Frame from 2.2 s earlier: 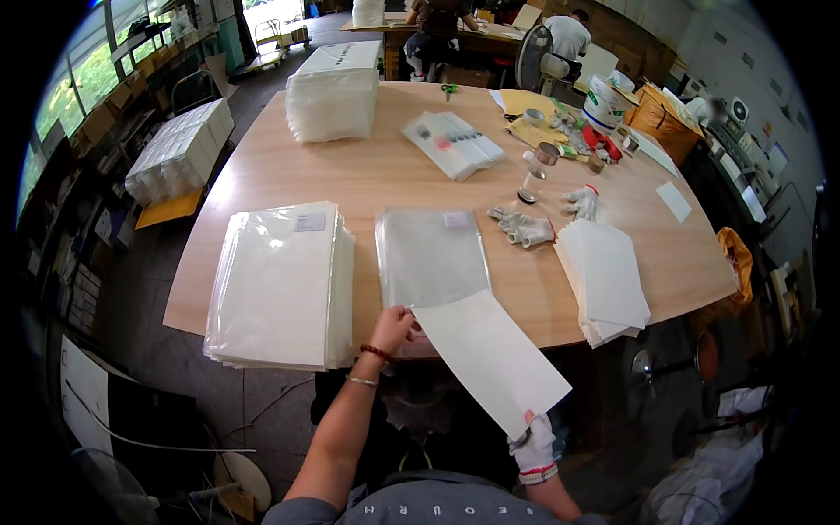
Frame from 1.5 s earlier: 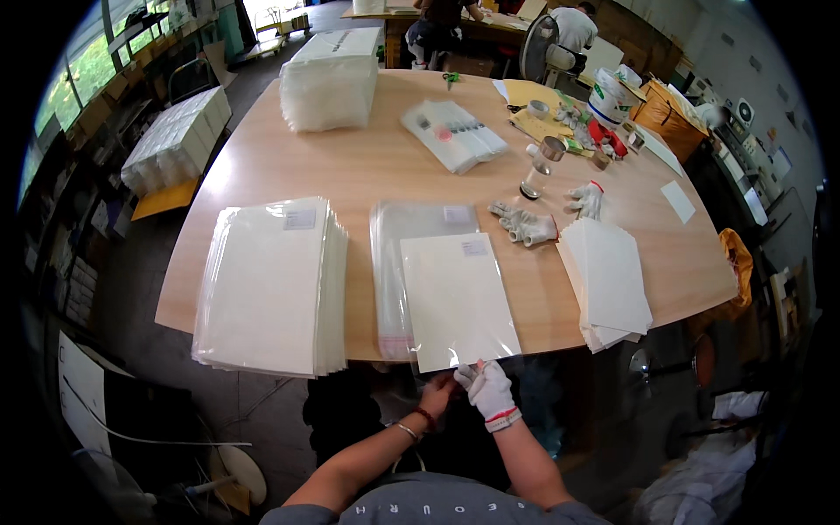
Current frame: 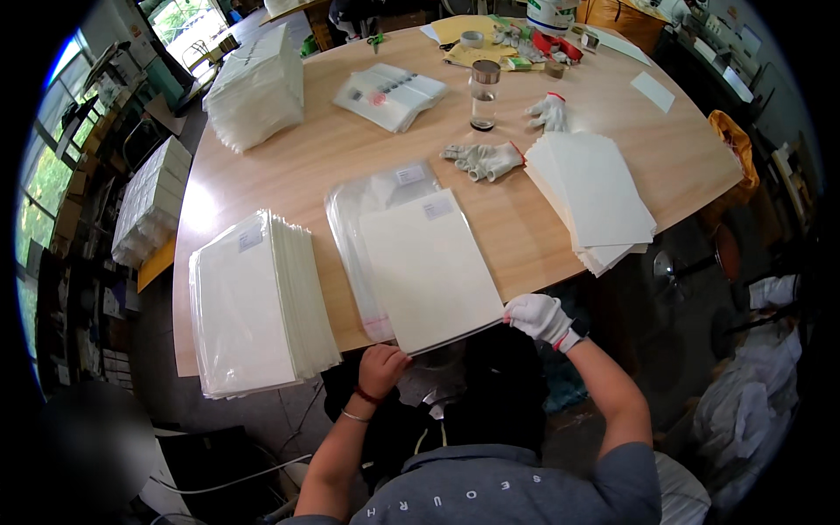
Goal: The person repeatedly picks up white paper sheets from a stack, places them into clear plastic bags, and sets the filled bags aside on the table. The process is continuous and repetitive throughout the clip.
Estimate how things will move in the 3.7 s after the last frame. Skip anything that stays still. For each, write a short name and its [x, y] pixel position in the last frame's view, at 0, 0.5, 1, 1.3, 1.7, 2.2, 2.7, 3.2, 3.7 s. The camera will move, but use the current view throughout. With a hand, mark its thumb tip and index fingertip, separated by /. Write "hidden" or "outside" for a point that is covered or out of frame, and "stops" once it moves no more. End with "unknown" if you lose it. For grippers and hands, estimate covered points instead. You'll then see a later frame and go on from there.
white paper sheet: [429, 272] [430, 277] [234, 294] [238, 306] stops
clear plastic bag: [429, 272] [430, 277] [234, 294] [238, 306] stops
white paper sheet: [600, 188] [600, 188] [600, 188] [600, 188] [600, 188] [599, 182] [547, 264] [487, 328] [488, 318]
clear plastic bag: [352, 243] [352, 243] [352, 243] [352, 243] [352, 243] [352, 243] [402, 244] [400, 230] [393, 234]
left hand: [408, 357]/[403, 356] [395, 344]/[401, 346] [196, 373]/[200, 368] [237, 352]/[222, 326] [237, 353]/[217, 332] [390, 337]/[395, 323] [393, 292]/[389, 288] [395, 282]/[393, 279] [386, 292]/[388, 295]
right hand: [507, 316]/[508, 317] [501, 313]/[505, 303] [304, 344]/[299, 334] [314, 342]/[306, 340] [568, 245]/[572, 236] [637, 222]/[631, 234] [613, 298]/[606, 286] [559, 355]/[549, 343] [543, 364]/[538, 354]

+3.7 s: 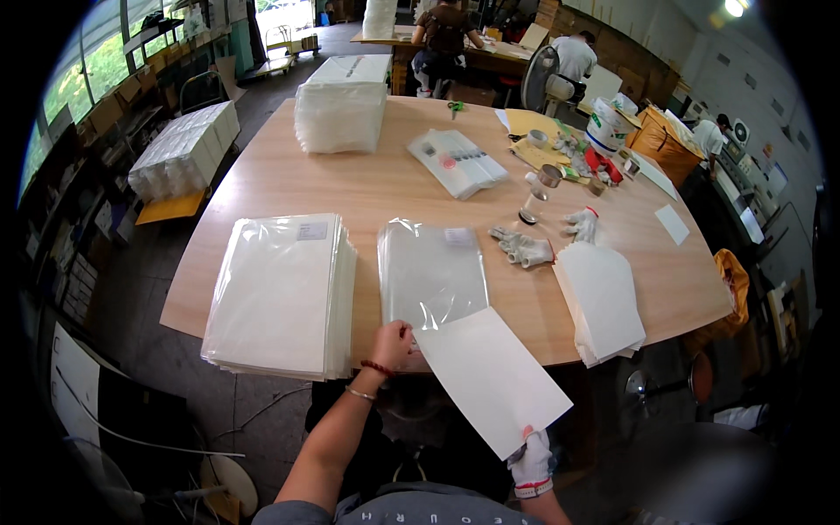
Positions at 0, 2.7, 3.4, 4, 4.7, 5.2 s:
white paper sheet: [493, 377] [453, 325] [342, 295] [275, 289] stops
clear plastic bag: [433, 282] [457, 324] [342, 295] [275, 289] stops
white paper sheet: [605, 297] [605, 297] [605, 297] [605, 297] [606, 293] [547, 354]
clear plastic bag: hidden [458, 288] [458, 288] [458, 288] [458, 288] [439, 292]
left hand: [410, 330]/[409, 332] [402, 377]/[394, 380] [267, 355]/[270, 360] [265, 334]/[254, 306] [413, 367]/[421, 350] [410, 322]/[410, 319]
right hand: [530, 426]/[527, 417] [503, 372]/[510, 376] [405, 369]/[398, 354] [430, 355]/[420, 354] [639, 335]/[629, 339] [601, 389]/[595, 378]

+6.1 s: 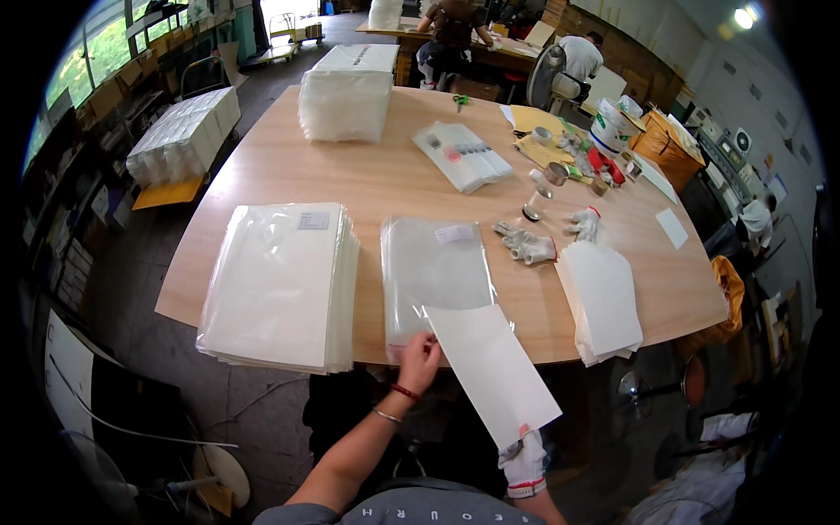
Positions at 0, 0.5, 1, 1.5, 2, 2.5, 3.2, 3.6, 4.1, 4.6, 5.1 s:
white paper sheet: [493, 371] [469, 317] [467, 315] [467, 316] [467, 313] [462, 323] [271, 264] [273, 277] stops
clear plastic bag: [438, 282] [469, 317] [469, 315] [469, 316] [471, 313] [465, 323] [271, 264] [273, 277] stops
white paper sheet: [604, 295] [604, 295] [604, 295] [604, 295] [604, 295] [604, 295] [604, 295] [604, 295] [604, 295] [617, 296] [494, 381]
clear plastic bag: hidden [407, 273] [407, 273] [407, 273] [407, 273] [407, 273] [407, 273] [407, 273] [407, 273] [407, 273] [440, 282]
left hand: [437, 345]/[433, 338] [456, 392]/[458, 388] [413, 383]/[424, 386] [408, 379]/[422, 389] [414, 386]/[420, 379] [402, 372]/[400, 381] [198, 327]/[197, 319] [258, 323]/[250, 293] [291, 346]/[282, 315] [413, 332]/[418, 315] [410, 309]/[408, 304]
right hand: [528, 422]/[521, 418] [486, 380]/[481, 380] [437, 390]/[440, 389] [620, 378]/[619, 376] [515, 380]/[516, 373] [513, 367]/[517, 369] [334, 333]/[327, 325] [391, 343]/[382, 334] [615, 358]/[610, 357] [630, 335]/[628, 336] [551, 420]/[540, 409]

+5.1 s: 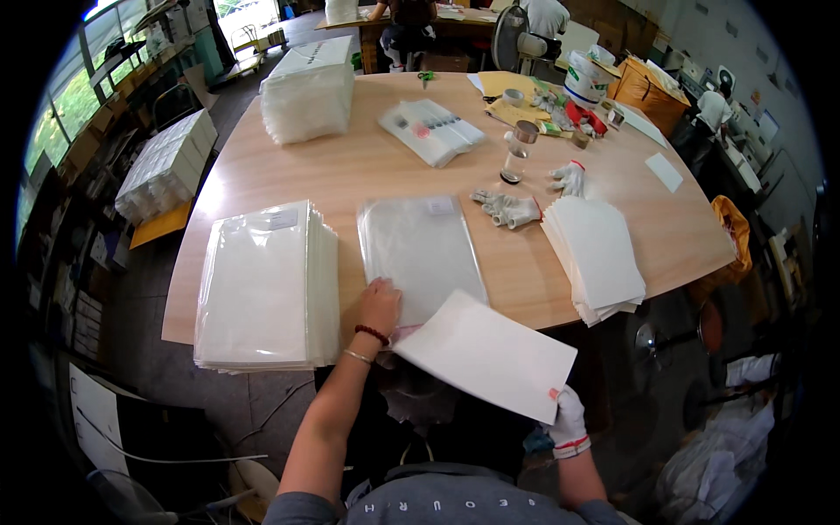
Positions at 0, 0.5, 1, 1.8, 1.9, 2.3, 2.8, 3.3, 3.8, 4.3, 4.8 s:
white paper sheet: [488, 356] [488, 342] [453, 294] [443, 292] [446, 292] [443, 291] [437, 297] [441, 310] [251, 287] stops
clear plastic bag: [419, 261] [417, 259] [454, 295] [444, 291] [447, 292] [445, 290] [439, 296] [441, 310] [250, 287] stops
left hand: [397, 293]/[394, 288] [424, 317]/[423, 315] [460, 373]/[461, 365] [397, 363]/[413, 367] [395, 365]/[414, 369] [388, 370]/[392, 354] [402, 355]/[392, 359] [405, 359]/[401, 358] [201, 349]/[187, 334] [252, 333]/[231, 306] [401, 355]/[408, 336]
right hand: [556, 390]/[544, 379] [532, 394]/[524, 392] [482, 356]/[475, 352] [484, 353]/[484, 350] [586, 325]/[580, 329] [533, 363]/[536, 349] [500, 333]/[507, 337] [490, 361]/[489, 345] [300, 340]/[300, 340] [545, 318]/[542, 323] [624, 297]/[618, 301]

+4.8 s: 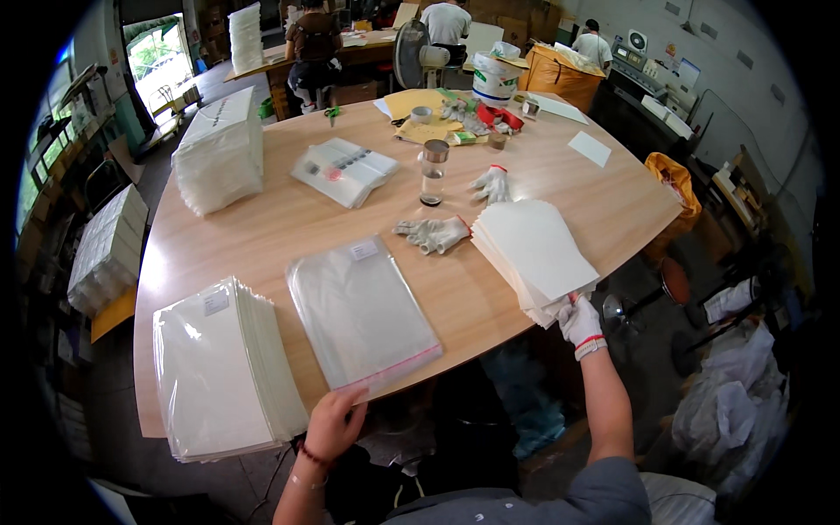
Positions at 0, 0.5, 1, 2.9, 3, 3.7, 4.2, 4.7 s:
white paper sheet: [541, 249] [515, 293] [445, 374] [387, 334] [388, 335] [386, 343] [389, 359] [202, 374]
clear plastic bag: [362, 315] [363, 315] [358, 304] [387, 334] [388, 335] [385, 343] [389, 359] [202, 375]
left hand: [361, 411]/[362, 392] [352, 350]/[352, 348] [334, 346]/[327, 342] [363, 417]/[383, 417] [365, 419]/[379, 419] [367, 410]/[359, 417] [358, 418]/[358, 416] [173, 436]/[162, 421]
right hand: [576, 288]/[571, 294] [571, 323]/[565, 312] [509, 403]/[503, 401] [535, 341]/[531, 342] [559, 360]/[558, 360] [457, 369]/[466, 368] [452, 396]/[448, 380] [264, 414]/[257, 404]

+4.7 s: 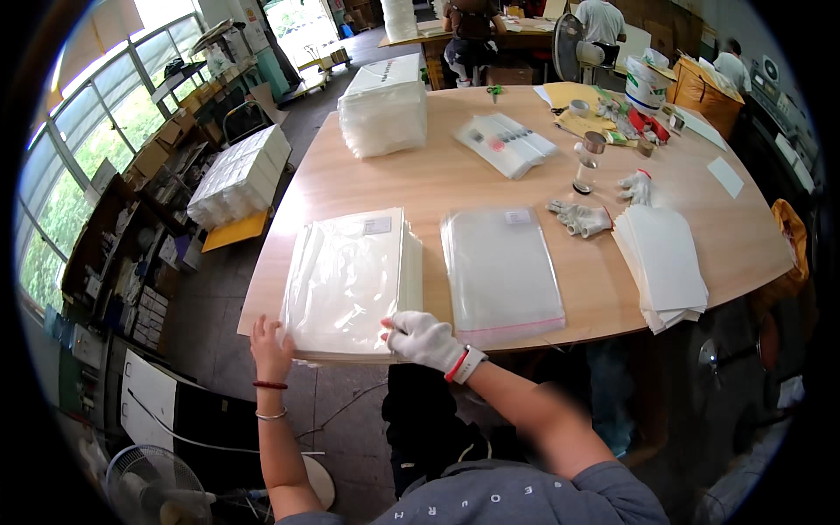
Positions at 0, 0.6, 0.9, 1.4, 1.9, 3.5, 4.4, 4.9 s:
white paper sheet: [664, 259] [664, 259] [664, 259] [667, 253] [659, 277] [529, 295] stops
clear plastic bag: [501, 274] [501, 274] [501, 274] [501, 274] [501, 274] [529, 294] stops
left hand: [280, 334]/[274, 318] [369, 364]/[376, 340] [605, 441]/outside [659, 429]/[672, 516] [530, 333]/[540, 303] [528, 376]/[529, 373] [473, 366]/[491, 373] [479, 373]/[483, 361]
right hand: [392, 331]/[386, 322] [619, 386]/[625, 381] [685, 314]/[682, 320] [699, 302]/[690, 301] [694, 327]/[692, 314] [554, 357]/[548, 353] [695, 360]/[697, 352] [581, 356]/[584, 347]

